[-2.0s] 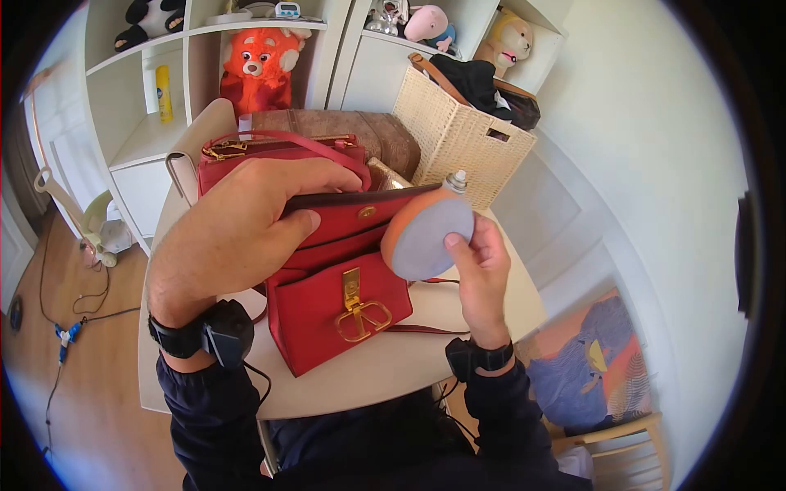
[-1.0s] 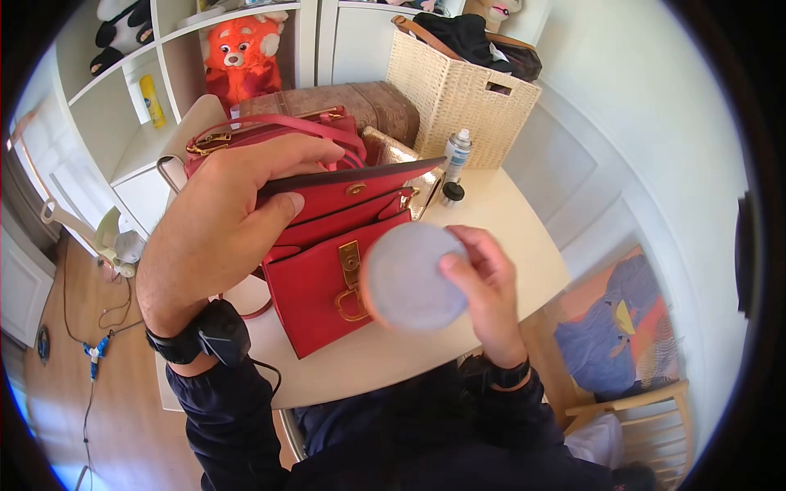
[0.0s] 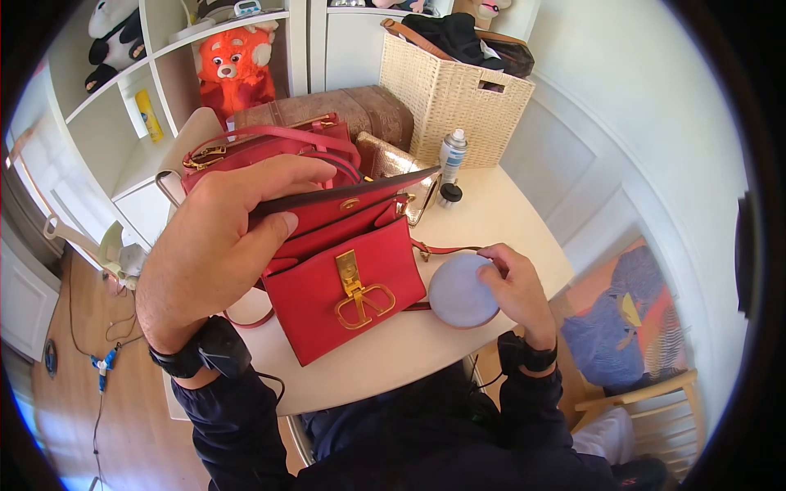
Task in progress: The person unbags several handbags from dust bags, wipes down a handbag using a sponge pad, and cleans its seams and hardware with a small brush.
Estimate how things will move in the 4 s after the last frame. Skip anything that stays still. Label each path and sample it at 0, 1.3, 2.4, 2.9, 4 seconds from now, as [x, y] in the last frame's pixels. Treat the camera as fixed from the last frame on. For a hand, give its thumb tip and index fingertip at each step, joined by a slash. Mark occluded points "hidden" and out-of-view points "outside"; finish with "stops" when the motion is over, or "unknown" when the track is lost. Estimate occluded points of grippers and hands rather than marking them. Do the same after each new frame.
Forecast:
round orange and gray sponge pad: [464, 290] [472, 288] [472, 288] hidden [427, 267]
left hand: [279, 223]/[322, 172] [331, 269]/[337, 207] [302, 257]/[294, 211] [315, 271]/[306, 216] [319, 236]/[301, 207]
right hand: [483, 272]/[482, 257] [383, 307]/[381, 291] [377, 288]/[388, 264] [415, 274]/[427, 263] [452, 266]/[441, 235]

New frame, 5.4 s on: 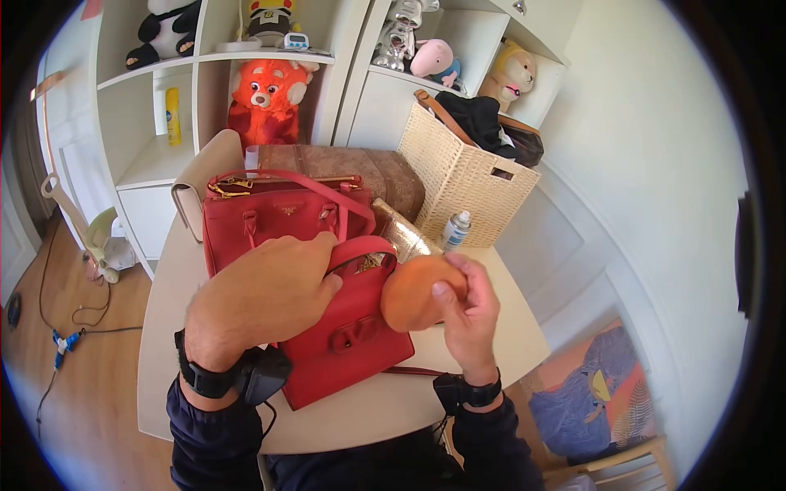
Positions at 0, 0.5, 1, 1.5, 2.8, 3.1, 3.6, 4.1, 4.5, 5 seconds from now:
small red flap handbag: [345, 325] [344, 326] [348, 326] [348, 323] [347, 328] [345, 328] [365, 331] [356, 339] [361, 354] [367, 353]
round orange and gray sponge pad: [422, 292] [413, 318] [426, 309] [427, 292] [415, 333] [398, 341] [434, 321] [403, 343] [410, 344] [411, 355]
left hand: [335, 280]/[319, 262] [334, 279]/[317, 260] [333, 280]/[316, 262] [331, 281]/[312, 264] [333, 288]/[316, 266] [337, 289]/[320, 264] [360, 293]/[323, 278] [383, 292]/[328, 294] [396, 310]/[338, 309] [401, 314]/[340, 309]
right hand: [438, 284]/[445, 259] [423, 308]/[428, 281] [437, 297]/[443, 274] [440, 279]/[448, 256] [429, 315]/[438, 304] [381, 367]/[418, 315] [418, 347]/[438, 310] [383, 376]/[417, 320] [389, 380]/[424, 320] [396, 382]/[425, 331]

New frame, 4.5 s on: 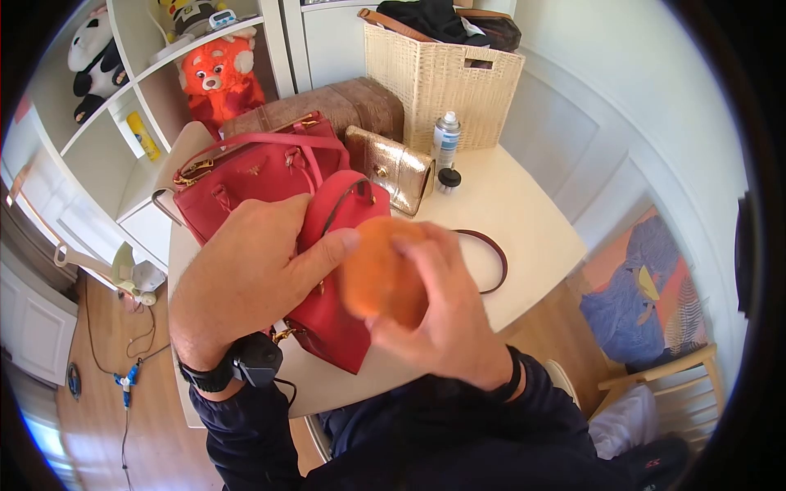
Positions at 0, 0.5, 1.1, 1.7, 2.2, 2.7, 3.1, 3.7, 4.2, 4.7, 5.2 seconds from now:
small red flap handbag: [332, 295] [338, 291] [334, 295] [344, 275] [343, 279] [345, 276] [344, 276] [336, 282] [334, 278] [325, 278] [307, 285]
round orange and gray sponge pad: [386, 270] [397, 282] [395, 291] [370, 346] [383, 331] [365, 350] [375, 332] [402, 252] [399, 263] [403, 267] [365, 266]
left hand: [353, 235]/[299, 251] [360, 239]/[301, 251] [359, 243]/[300, 250] [357, 244]/[299, 247] [354, 241]/[299, 247] [356, 240]/[300, 255] [354, 236]/[300, 248] [339, 237]/[294, 240] [332, 226]/[294, 168] [326, 209]/[290, 170] [324, 203]/[286, 203]
right hand: [383, 316]/[403, 239] [395, 316]/[414, 250] [392, 330]/[408, 261] [378, 386]/[370, 319] [384, 370]/[388, 302] [369, 389]/[365, 324] [380, 364]/[383, 307] [397, 281]/[411, 235] [395, 292]/[409, 247] [403, 313]/[410, 234] [369, 314]/[366, 233]

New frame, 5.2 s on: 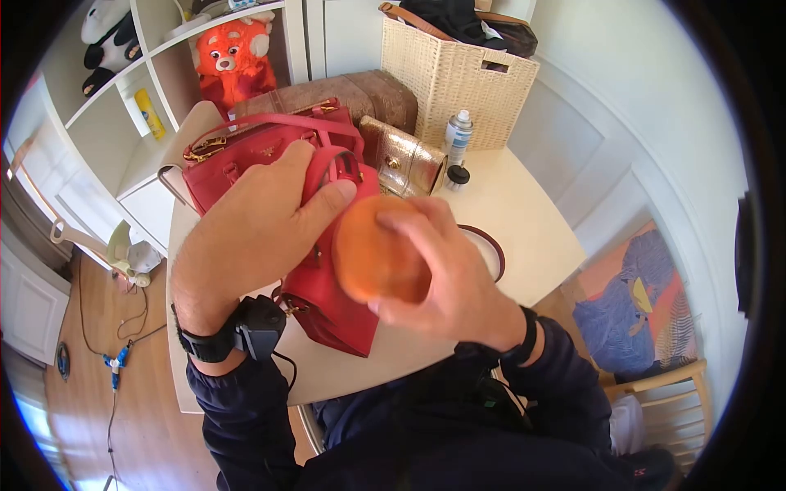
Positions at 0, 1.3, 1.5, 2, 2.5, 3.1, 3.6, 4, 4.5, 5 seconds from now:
small red flap handbag: [323, 268] [361, 263] [355, 262] [347, 294] [336, 289] [366, 239] [371, 232] [365, 253] [354, 232] [363, 224]
round orange and gray sponge pad: [382, 252] [409, 166] [437, 192] [392, 238] [412, 314] [378, 362] [369, 352] [425, 323] [398, 324] [390, 288]
left hand: [348, 186]/[305, 184] [369, 202]/[324, 201] [368, 200]/[323, 199] [383, 204]/[339, 188] [392, 209]/[343, 192] [400, 253]/[361, 215] [407, 246]/[373, 233] [383, 174]/[365, 183] [353, 154]/[346, 168] [362, 148]/[357, 165]
right hand: [382, 301]/[385, 219] [411, 198]/[408, 148] [443, 226]/[433, 166] [393, 281]/[371, 192] [432, 375]/[397, 278] [397, 408]/[367, 329] [377, 403]/[368, 316] [423, 380]/[426, 281] [396, 367]/[397, 286] [381, 312]/[397, 252]

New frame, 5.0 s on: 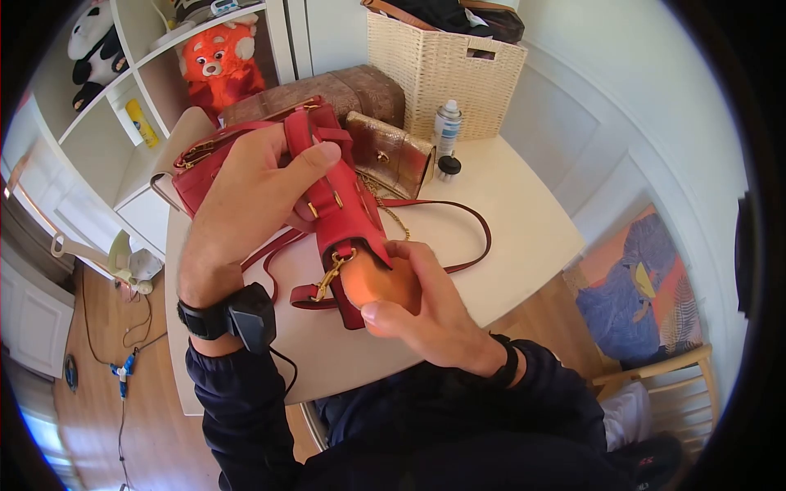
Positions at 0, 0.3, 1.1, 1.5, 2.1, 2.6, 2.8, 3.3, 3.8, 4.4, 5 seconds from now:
small red flap handbag: [344, 221] [339, 241] [347, 266] [379, 275] [347, 220] [345, 223] [346, 224] [341, 226] [342, 229] [351, 227] [344, 234]
round orange and gray sponge pad: [379, 284] [400, 303] [430, 288] [475, 290] [467, 306] [411, 279] [420, 276] [458, 213] [428, 168] [431, 186] [411, 191]
left hand: [338, 145]/[336, 161] [335, 154]/[332, 168] [341, 247]/[350, 220] [353, 170]/[357, 171] [329, 136]/[342, 147] [319, 172]/[310, 170] [313, 171]/[300, 173] [293, 215]/[275, 189] [292, 222]/[277, 191] [312, 217]/[284, 188] [297, 189]/[283, 189]
right hand: [370, 308]/[385, 247] [396, 335]/[407, 282] [430, 329]/[434, 262] [470, 346]/[476, 259] [460, 376]/[484, 256] [406, 319]/[416, 248] [417, 317]/[425, 247] [450, 255]/[460, 185] [433, 195]/[439, 152] [422, 220]/[446, 156] [389, 228]/[420, 167]

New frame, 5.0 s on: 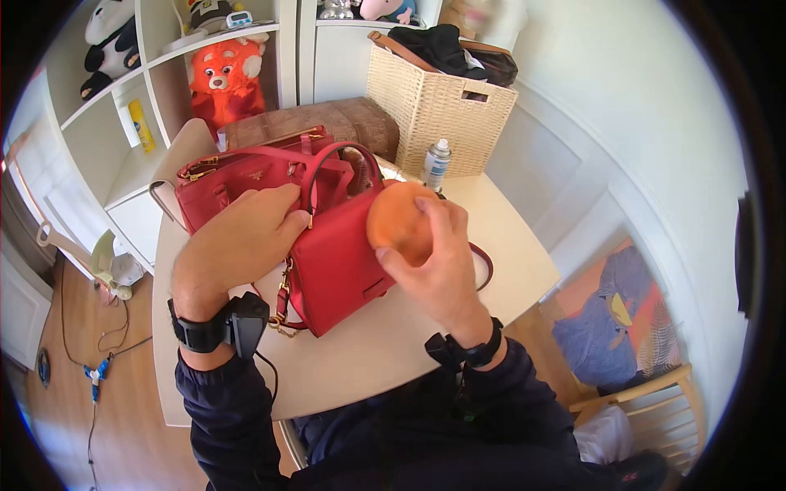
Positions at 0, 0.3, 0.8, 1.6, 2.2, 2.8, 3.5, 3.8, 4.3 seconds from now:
small red flap handbag: [341, 260] [372, 223] [364, 212] [333, 246] [332, 247] [344, 238] [320, 237] [341, 239] [341, 239]
round orange and gray sponge pad: [404, 225] [337, 270] [343, 266] [392, 223] [386, 246] [351, 292] [357, 251] [337, 306] [330, 305]
left hand: [302, 214]/[286, 213] [305, 213]/[292, 220] [306, 215]/[282, 216] [285, 229]/[266, 212] [288, 229]/[269, 212] [292, 231]/[271, 215] [304, 197]/[282, 207] [307, 179]/[282, 214] [303, 190]/[288, 208]
right hand: [382, 257]/[414, 203] [326, 309]/[345, 239] [328, 301]/[348, 235] [370, 251]/[400, 205] [370, 273]/[395, 222] [346, 324]/[354, 269] [368, 285]/[353, 233] [364, 331]/[337, 298] [355, 327]/[328, 298]

